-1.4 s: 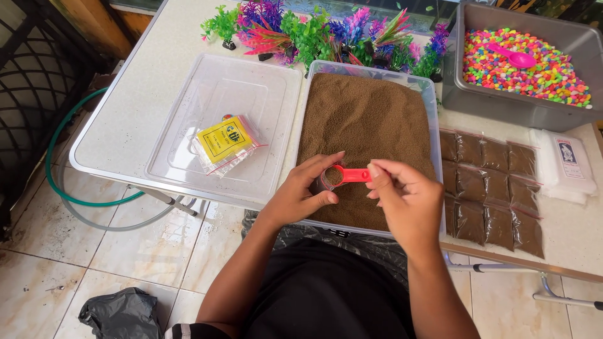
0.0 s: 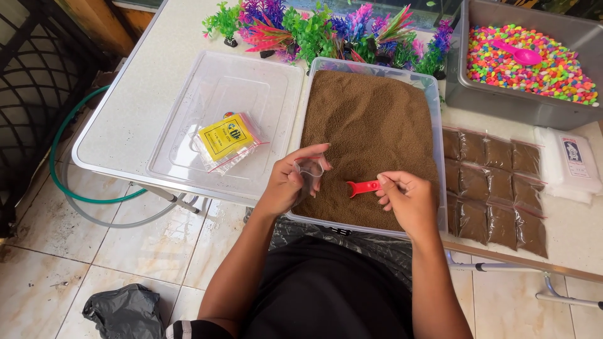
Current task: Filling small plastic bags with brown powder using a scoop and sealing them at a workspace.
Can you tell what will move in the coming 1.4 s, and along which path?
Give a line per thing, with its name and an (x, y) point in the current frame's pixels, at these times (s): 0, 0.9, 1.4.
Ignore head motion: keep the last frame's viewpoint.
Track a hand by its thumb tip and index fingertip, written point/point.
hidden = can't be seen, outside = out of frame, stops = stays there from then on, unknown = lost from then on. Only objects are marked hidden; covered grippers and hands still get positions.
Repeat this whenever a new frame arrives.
red plastic measuring scoop: (363, 187) (388, 175) (359, 176)
small clear plastic zip bag: (306, 175) (330, 180) (326, 182)
left hand: (292, 176)/(325, 147) (335, 202)/(342, 159) (336, 206)/(343, 159)
right hand: (382, 178)/(379, 176) (427, 162)/(424, 160) (390, 162)/(390, 159)

